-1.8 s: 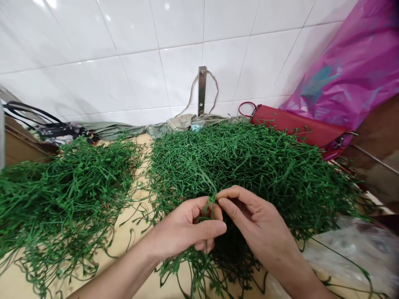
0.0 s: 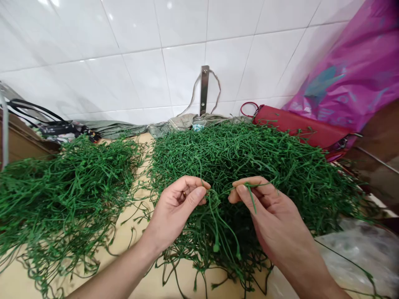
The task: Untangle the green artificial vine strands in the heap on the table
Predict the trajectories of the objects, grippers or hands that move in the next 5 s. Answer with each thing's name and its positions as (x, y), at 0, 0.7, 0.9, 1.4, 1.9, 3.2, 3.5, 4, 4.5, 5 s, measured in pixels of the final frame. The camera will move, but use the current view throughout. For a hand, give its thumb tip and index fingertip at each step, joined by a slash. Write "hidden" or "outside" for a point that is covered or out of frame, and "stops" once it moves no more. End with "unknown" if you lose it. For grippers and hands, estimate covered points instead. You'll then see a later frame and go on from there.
tangled green vine bunch: (214, 203) (218, 197) (218, 203) (217, 203) (215, 202) (208, 202) (209, 202) (209, 203) (211, 207) (190, 194)
left hand: (205, 187)/(209, 189) (214, 192)/(211, 184) (221, 200)/(222, 191) (217, 198)/(209, 203) (220, 193)/(216, 200) (209, 193)/(205, 198) (210, 195)/(206, 197) (210, 189)/(207, 205) (215, 192)/(204, 203) (199, 178)/(199, 187)
right hand: (236, 184)/(234, 189) (226, 194)/(217, 194) (224, 195)/(214, 196) (220, 196)/(214, 198) (225, 194)/(220, 187) (241, 187)/(237, 183) (215, 203)/(214, 198) (226, 196)/(218, 205) (245, 185)/(238, 191) (257, 183)/(244, 174)

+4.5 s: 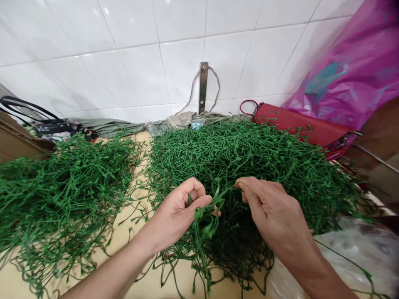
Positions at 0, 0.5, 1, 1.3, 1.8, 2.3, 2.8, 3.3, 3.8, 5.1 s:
tangled green vine bunch: (210, 208) (188, 194) (186, 191) (190, 195) (203, 200) (197, 200) (194, 194) (206, 197) (208, 200) (212, 200)
left hand: (214, 192)/(203, 203) (198, 178)/(197, 187) (188, 174)/(199, 178) (200, 182)/(201, 190) (209, 194)/(208, 204) (208, 194)/(200, 207) (205, 187)/(209, 192) (204, 188)/(220, 189) (202, 183)/(209, 189) (219, 199)/(210, 203)
right hand: (245, 185)/(237, 191) (257, 182)/(243, 173) (240, 188)/(228, 178) (233, 190)/(227, 184) (217, 200)/(209, 202) (265, 174)/(259, 177) (235, 192)/(225, 181) (209, 203)/(205, 200) (218, 196)/(215, 203) (226, 198)/(215, 200)

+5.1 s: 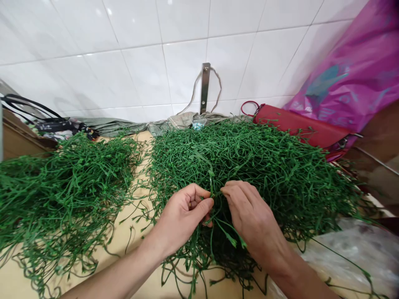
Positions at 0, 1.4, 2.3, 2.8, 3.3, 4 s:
tangled green vine bunch: (213, 199) (208, 197) (214, 194) (219, 195) (197, 181) (192, 178)
left hand: (221, 198)/(211, 203) (213, 190)/(210, 190) (204, 183)/(200, 182) (222, 204)/(209, 213) (195, 175)/(190, 190) (191, 175)/(189, 183)
right hand: (228, 198)/(216, 199) (209, 204)/(208, 206) (233, 196)/(228, 202) (244, 183)/(241, 193) (240, 184)/(235, 189) (232, 193)/(227, 185)

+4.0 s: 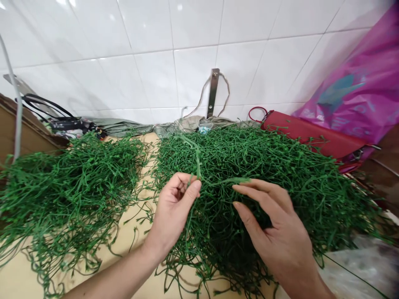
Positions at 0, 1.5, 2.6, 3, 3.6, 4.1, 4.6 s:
tangled green vine bunch: (199, 183) (220, 208) (203, 183) (199, 180) (193, 176) stops
single green vine strand: hidden (313, 156) (231, 197) (219, 206) (226, 207) (224, 205) (229, 213)
left hand: (199, 180)/(195, 188) (212, 214)/(207, 224) (202, 182)/(199, 183) (213, 197)/(224, 189) (219, 206)/(221, 204) (217, 206)/(221, 207) (219, 214)/(220, 235)
right hand: (240, 200)/(235, 192) (312, 170)/(302, 168) (239, 204)/(230, 196) (230, 210)/(221, 209) (235, 210)/(228, 210) (235, 215)/(223, 204) (237, 209)/(224, 214)

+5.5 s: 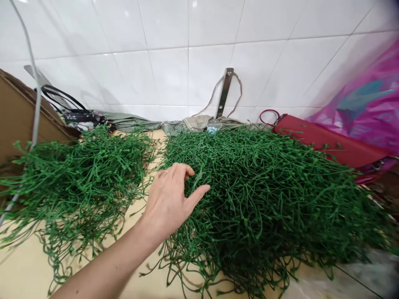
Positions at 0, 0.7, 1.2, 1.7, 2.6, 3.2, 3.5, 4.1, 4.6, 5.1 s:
tangled green vine bunch: (199, 177) (217, 183) (222, 190) (235, 198) (253, 211) (242, 203) (244, 205) (255, 203) (235, 199) (242, 204)
left hand: (205, 184)/(193, 178) (217, 185)/(222, 185) (232, 198)/(230, 195) (234, 203)/(227, 207) (241, 224)/(229, 232) (232, 211)/(229, 212) (234, 215)/(229, 222) (243, 227)/(237, 231) (234, 205)/(229, 205) (236, 211)/(228, 206)

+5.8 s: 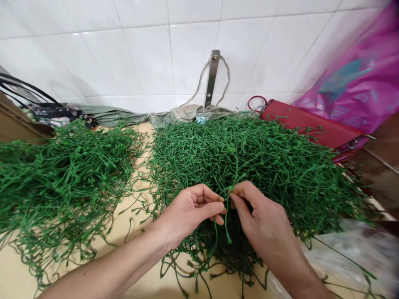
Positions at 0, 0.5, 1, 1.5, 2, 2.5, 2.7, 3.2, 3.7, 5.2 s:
tangled green vine bunch: (228, 195) (215, 182) (201, 178) (214, 178) (216, 180) (215, 183) (220, 187) (220, 195) (223, 190) hidden
left hand: (237, 209)/(221, 208) (213, 184)/(212, 178) (199, 178)/(205, 174) (218, 198)/(218, 204) (224, 204)/(224, 206) (212, 184)/(216, 176) (217, 191)/(218, 177) (214, 183)/(222, 187) (217, 190)/(214, 188) (181, 158)/(181, 163)
right hand: (236, 193)/(234, 201) (243, 187)/(241, 191) (242, 192)/(239, 196) (231, 196)/(227, 201) (278, 178)/(275, 182) (248, 191)/(237, 185) (250, 191)/(229, 189) (235, 197)/(226, 199) (243, 195)/(234, 193) (228, 234)/(212, 223)

